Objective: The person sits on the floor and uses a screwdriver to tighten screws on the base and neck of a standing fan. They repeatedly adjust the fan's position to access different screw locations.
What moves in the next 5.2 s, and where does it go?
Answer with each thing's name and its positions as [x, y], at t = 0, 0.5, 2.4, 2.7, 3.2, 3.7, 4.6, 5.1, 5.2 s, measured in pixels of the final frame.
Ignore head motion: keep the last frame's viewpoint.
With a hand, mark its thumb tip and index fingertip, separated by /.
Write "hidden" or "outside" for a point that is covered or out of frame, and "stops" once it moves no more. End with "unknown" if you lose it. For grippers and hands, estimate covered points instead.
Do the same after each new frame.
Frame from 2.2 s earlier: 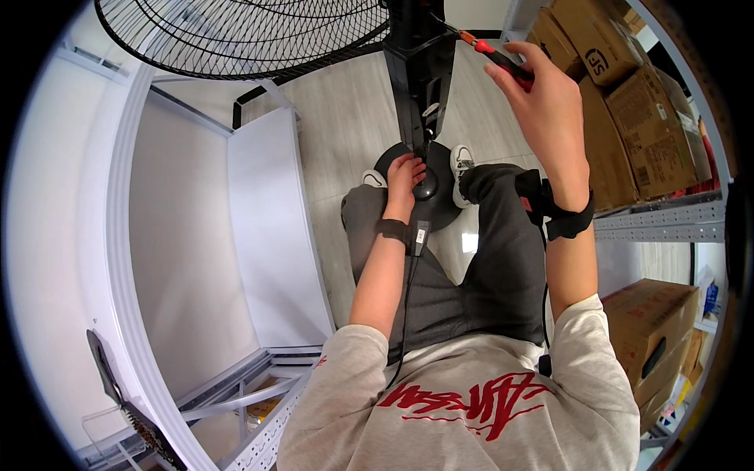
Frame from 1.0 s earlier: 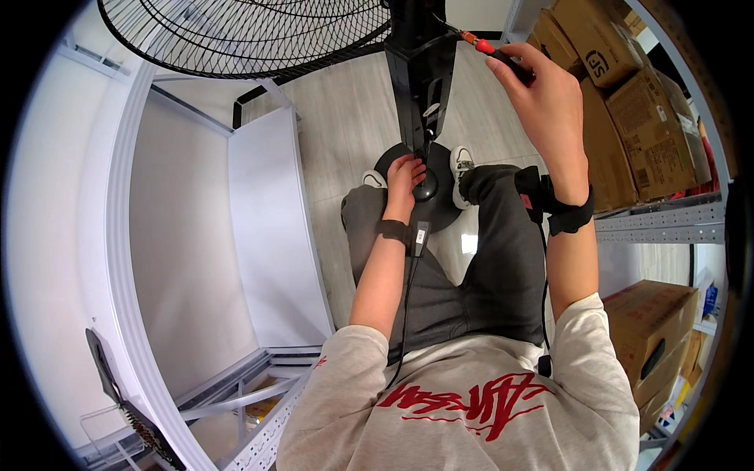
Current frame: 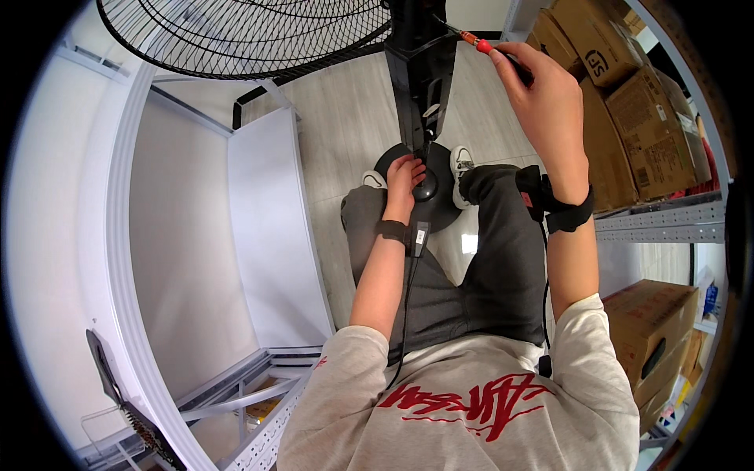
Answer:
red and black screwdriver: [488, 49] [487, 49] [465, 64] [467, 64] [466, 61] [460, 69] [460, 62] stops
right hand: [499, 55]/[501, 50] [496, 58]/[506, 46] [473, 76]/[485, 66] [478, 78]/[486, 65] [477, 75]/[483, 62] [466, 83]/[479, 78] [464, 73]/[480, 72] stops

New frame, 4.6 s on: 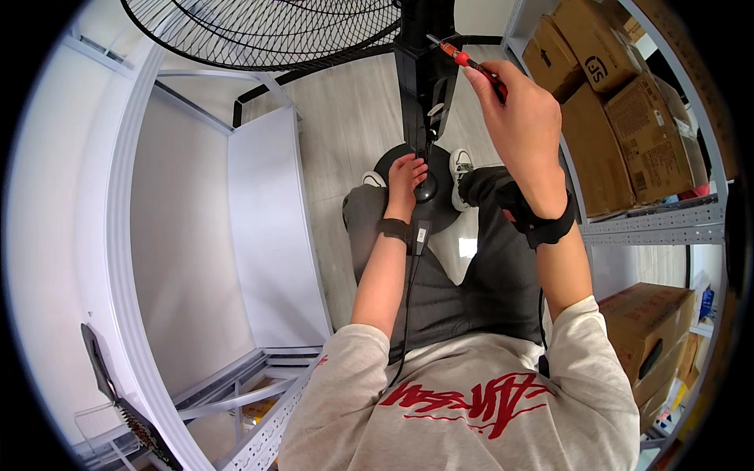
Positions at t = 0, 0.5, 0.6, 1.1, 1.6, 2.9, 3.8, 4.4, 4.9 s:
red and black screwdriver: [468, 62] [468, 59] [468, 58] [503, 63] [494, 54] [489, 50] [478, 133] [455, 126] [453, 123]
left hand: [413, 160]/[412, 154] [412, 161]/[412, 155] [410, 160]/[412, 154] [411, 161]/[413, 154] [412, 162]/[413, 155] [410, 162]/[413, 155] [408, 155]/[399, 148] [425, 153]/[401, 131] [428, 149]/[399, 126]
right hand: [472, 73]/[487, 73] [474, 72]/[486, 71] [476, 71]/[487, 68] [510, 80]/[520, 69] [503, 68]/[509, 55] [496, 55]/[501, 60] [485, 144]/[489, 133] [461, 139]/[467, 126] [461, 139]/[465, 125]

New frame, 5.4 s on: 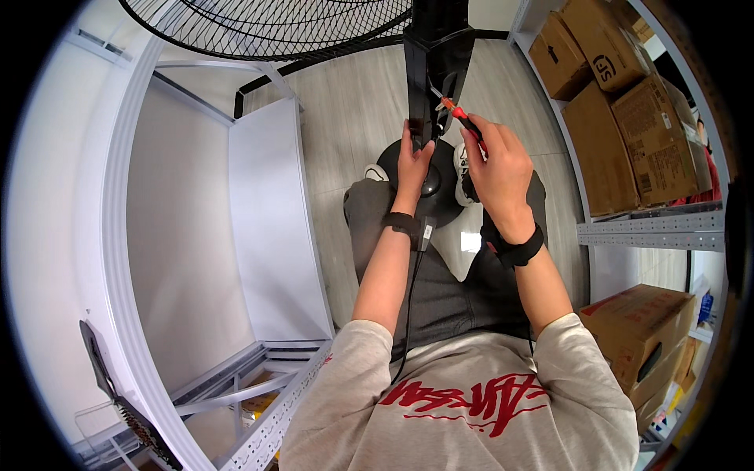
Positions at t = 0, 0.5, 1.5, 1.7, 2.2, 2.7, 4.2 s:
red and black screwdriver: [462, 117] [461, 116] [506, 120] [501, 111] [495, 94] [491, 93] [452, 146]
right hand: [470, 132]/[475, 120] [468, 125]/[471, 121] [510, 132]/[514, 124] [508, 124]/[512, 114] [502, 107]/[506, 95] [499, 100]/[499, 97] [457, 158]/[463, 147]

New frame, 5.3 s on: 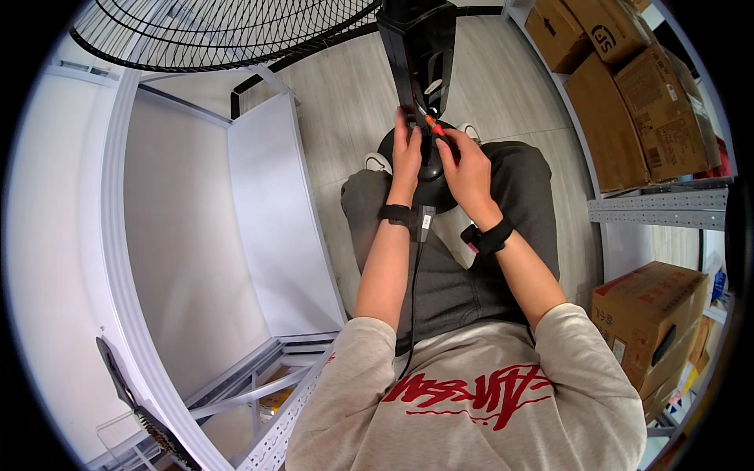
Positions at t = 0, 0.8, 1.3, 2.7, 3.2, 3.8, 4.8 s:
red and black screwdriver: [441, 133] [442, 133] [440, 133] [441, 131] [440, 130] [438, 131] [476, 124]
black standing fan: hidden [420, 43] [419, 45] [417, 41] [416, 41] [411, 41] [395, 45]
right hand: [442, 143]/[447, 132] [444, 142]/[451, 131] [444, 142]/[451, 131] [447, 143]/[450, 132] [444, 141]/[450, 129] [440, 140]/[445, 126] [480, 134]/[479, 126]

